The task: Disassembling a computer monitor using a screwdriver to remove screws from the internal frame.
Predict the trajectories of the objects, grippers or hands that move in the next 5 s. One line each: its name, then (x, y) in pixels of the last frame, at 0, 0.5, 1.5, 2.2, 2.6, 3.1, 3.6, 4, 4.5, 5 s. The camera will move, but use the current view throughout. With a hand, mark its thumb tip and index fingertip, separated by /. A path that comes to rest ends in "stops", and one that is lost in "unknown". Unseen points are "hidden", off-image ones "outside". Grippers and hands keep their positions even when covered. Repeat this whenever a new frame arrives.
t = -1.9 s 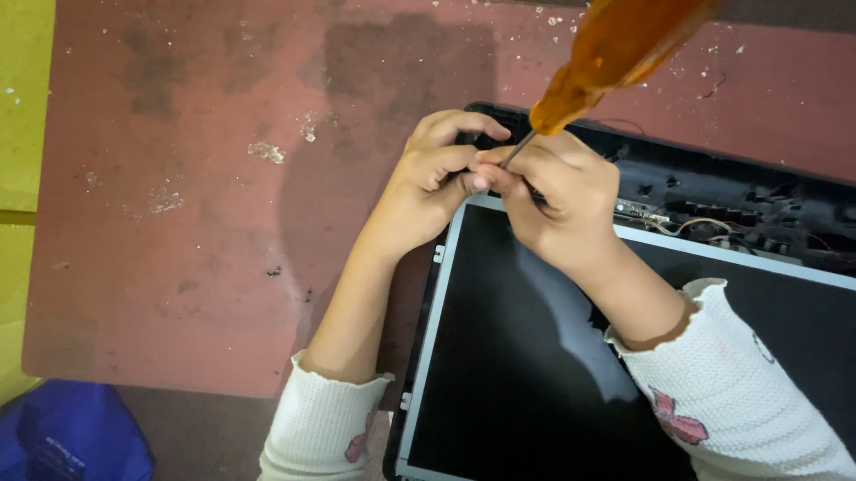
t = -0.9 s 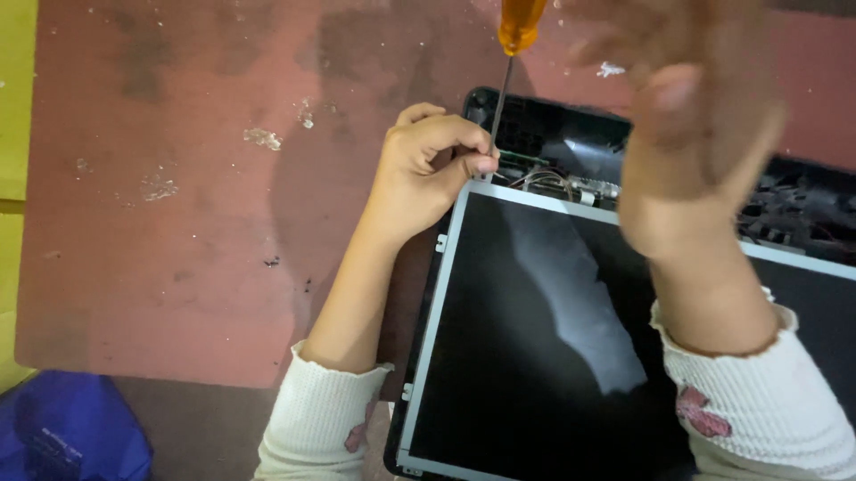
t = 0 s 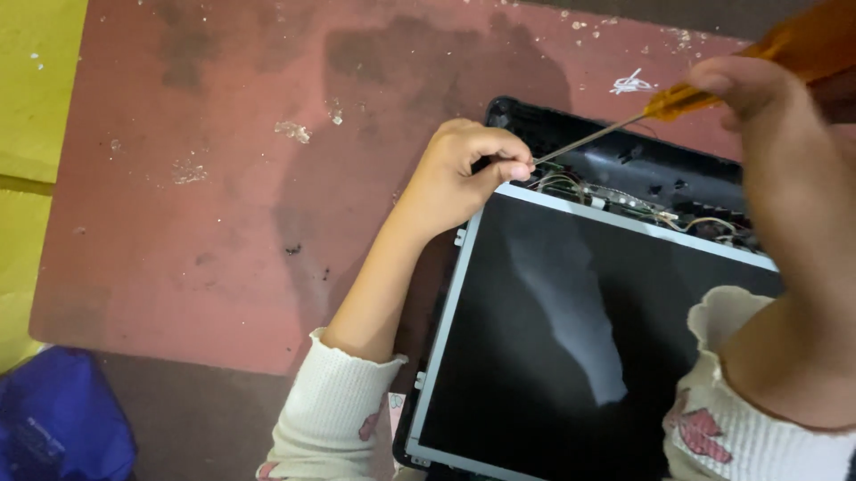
long screwdriver with translucent orange handle: (675, 102) (652, 96) (447, 204) (611, 159) (640, 247) (616, 310) (594, 356) (584, 390) outside (592, 399)
left hand: (530, 163)/(526, 175) (521, 158)/(520, 170) (595, 431)/(637, 438) (130, 129)/(179, 104) (289, 245)/(332, 233) (431, 401)/(424, 397) (402, 422)/(401, 430) (361, 440)/(370, 442) (402, 463)/(406, 471) (399, 457)/(404, 452)
right hand: (756, 106)/(710, 79) (669, 109)/outside (378, 237)/(371, 244) (535, 173)/(507, 180) (575, 264)/(538, 273) (553, 328)/(520, 340) (520, 379)/(495, 387) (506, 416)/(482, 412) outside/(513, 446) (496, 445)/(488, 427)

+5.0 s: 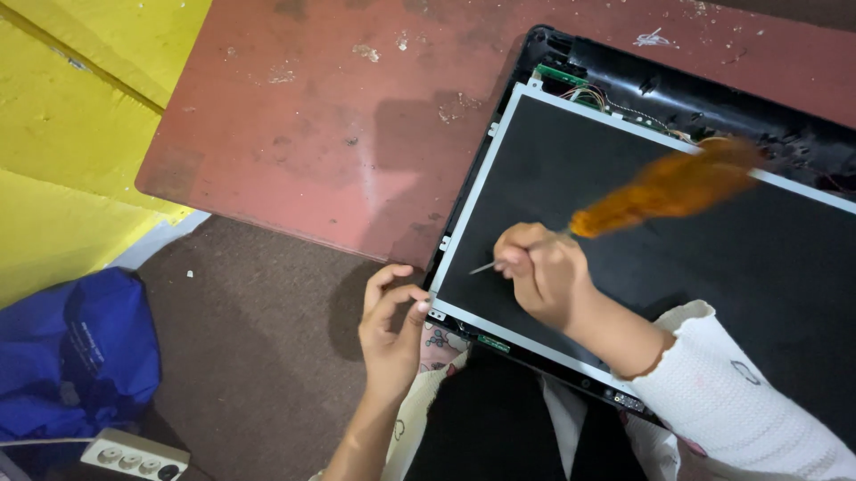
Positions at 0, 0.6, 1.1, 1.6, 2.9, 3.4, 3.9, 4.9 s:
long screwdriver with translucent orange handle: (599, 218) (579, 293) (551, 306) (537, 340) (491, 327) (462, 355) (466, 318) (449, 324)
left hand: (422, 298)/(427, 298) (433, 305)/(433, 303) (446, 319)/(445, 315) (427, 324)/(440, 317) (438, 318)/(438, 314) (446, 323)/(439, 315) (442, 328)/(433, 311) (441, 316)/(439, 313)
right hand: (512, 251)/(505, 266) (475, 308)/(472, 307) (466, 325)/(469, 317) (460, 347)/(483, 334) (425, 328)/(442, 321) (426, 330)/(434, 321) (431, 346)/(437, 327) (428, 334)/(421, 322)

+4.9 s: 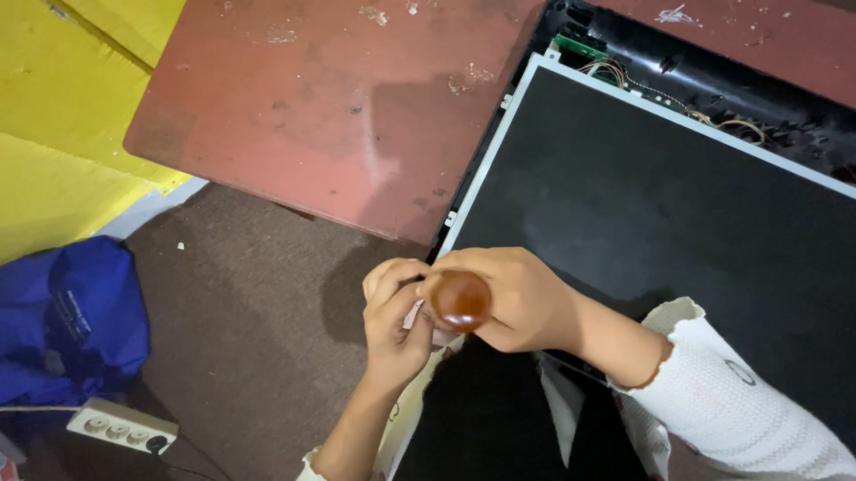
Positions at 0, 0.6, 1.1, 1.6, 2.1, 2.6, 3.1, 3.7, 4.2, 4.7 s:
long screwdriver with translucent orange handle: (457, 299) (455, 255) (486, 272) (490, 322) (496, 314) (465, 304) hidden hidden hidden (310, 381)
left hand: (446, 292)/(444, 290) (435, 299)/(440, 285) (445, 295)/(456, 298) (406, 294)/(413, 258) (380, 283)/(392, 260) (390, 279)/(397, 258) (416, 312)/(418, 311) (390, 355)/(388, 358) (367, 383)/(367, 387) (392, 346)/(394, 354)
right hand: (435, 308)/(428, 296) (433, 308)/(449, 292) (547, 347)/(504, 206) (454, 308)/(490, 281) (553, 311)/(490, 302) (520, 334)/(518, 309) (355, 309)/(488, 263) (569, 448)/(568, 317) (465, 385)/(434, 328) (334, 384)/(294, 334)

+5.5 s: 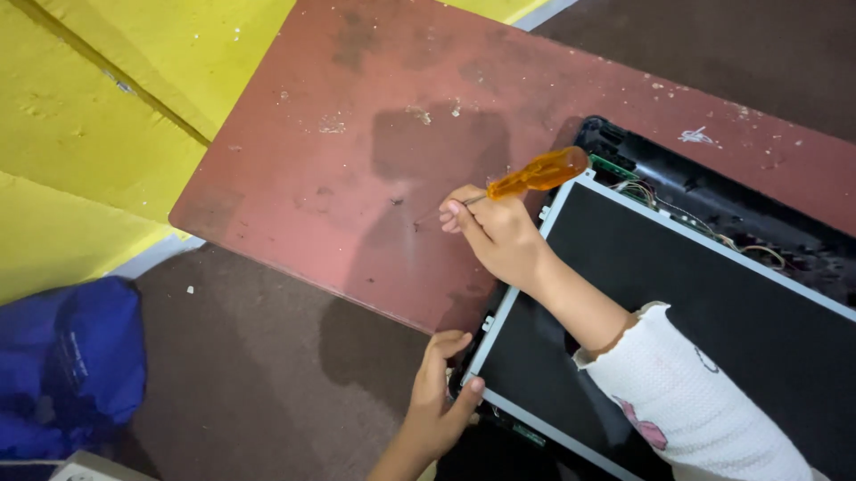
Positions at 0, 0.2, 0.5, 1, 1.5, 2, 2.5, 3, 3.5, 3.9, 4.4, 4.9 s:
long screwdriver with translucent orange handle: (508, 186) (518, 182) (568, 174) (753, 167) (813, 165) (779, 154) (773, 163) (797, 149) (726, 196) (713, 196) (656, 166) (678, 161)
left hand: (475, 377)/(469, 340) (476, 373)/(469, 342) (452, 352)/(459, 354) (544, 193)/(533, 176) (554, 124)/(556, 124) (563, 137)/(567, 127) (571, 126)/(575, 116) (587, 135)/(597, 109) (548, 84)/(572, 92) (551, 85)/(578, 95) (573, 124)/(581, 127) (560, 202)/(568, 193)
right hand: (455, 207)/(446, 222) (462, 203)/(451, 222) (501, 189)/(481, 205) (671, 162)/(628, 171) (733, 138)/(683, 142) (707, 135)/(670, 141) (699, 137)/(672, 138) (718, 138)/(693, 143) (648, 186)/(620, 198) (636, 186)/(610, 196) (558, 182)/(596, 188) (556, 190)/(582, 186)

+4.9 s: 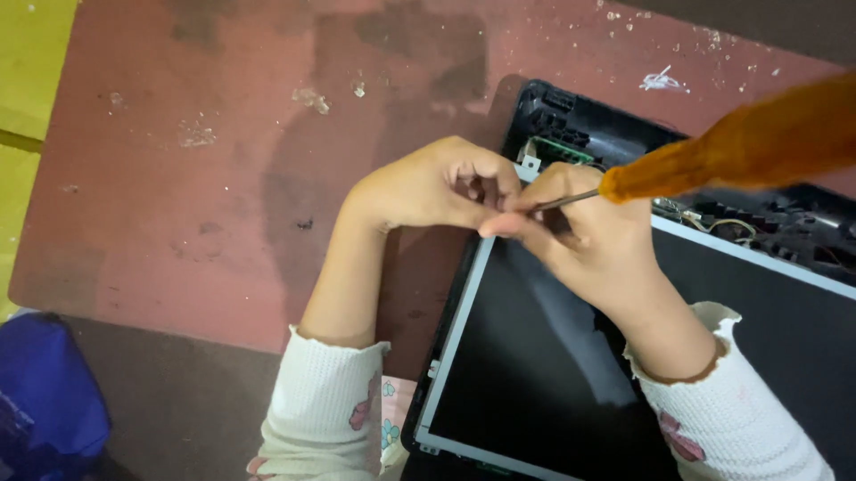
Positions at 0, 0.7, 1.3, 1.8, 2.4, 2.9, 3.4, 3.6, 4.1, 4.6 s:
long screwdriver with translucent orange handle: (642, 178) (620, 199) (614, 214) (611, 215) (606, 194) (729, 197) (611, 193) (632, 190) (584, 207) (534, 224)
left hand: (499, 230)/(508, 218) (505, 232)/(507, 229) (504, 234)/(514, 234) (502, 236)/(515, 227) (503, 224)/(506, 219) (499, 237)/(484, 236) (515, 230)/(492, 97) (641, 273)/(633, 2) (729, 290)/(660, 175) (601, 246)/(510, 198)
right hand: (490, 229)/(522, 216) (519, 230)/(518, 221) (550, 224)/(526, 215) (519, 221)/(529, 219) (541, 221)/(528, 213) (683, 250)/(705, 197) (632, 155)/(619, 112) (668, 165)/(651, 124) (539, 149)/(648, 117) (677, 288)/(629, 291)

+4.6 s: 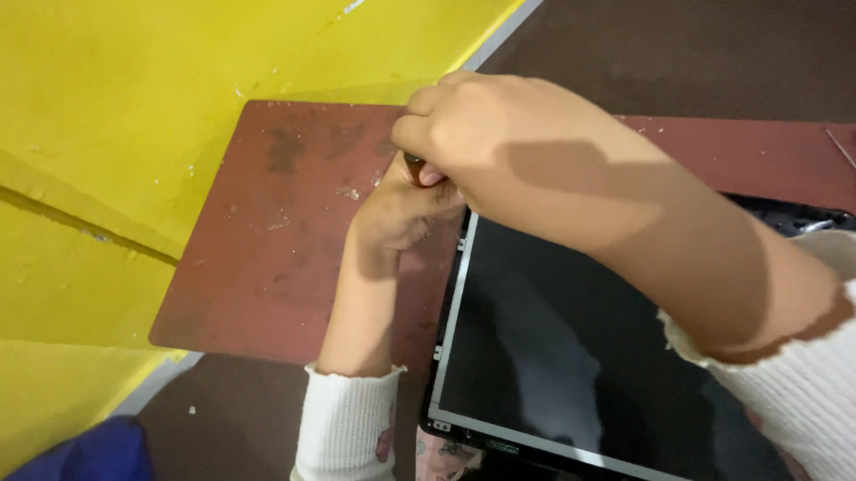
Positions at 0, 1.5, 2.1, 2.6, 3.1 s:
long screwdriver with translucent orange handle: (416, 168) (446, 136) (521, 173) (589, 207) (838, 216)
left hand: (468, 191)/(422, 177) (481, 158)/(459, 124) (519, 186)/(477, 141) (512, 282)/(467, 195) unknown
right hand: (454, 164)/(443, 173) (480, 141)/(472, 152) (446, 155)/(492, 157) (621, 235)/(610, 193) outside

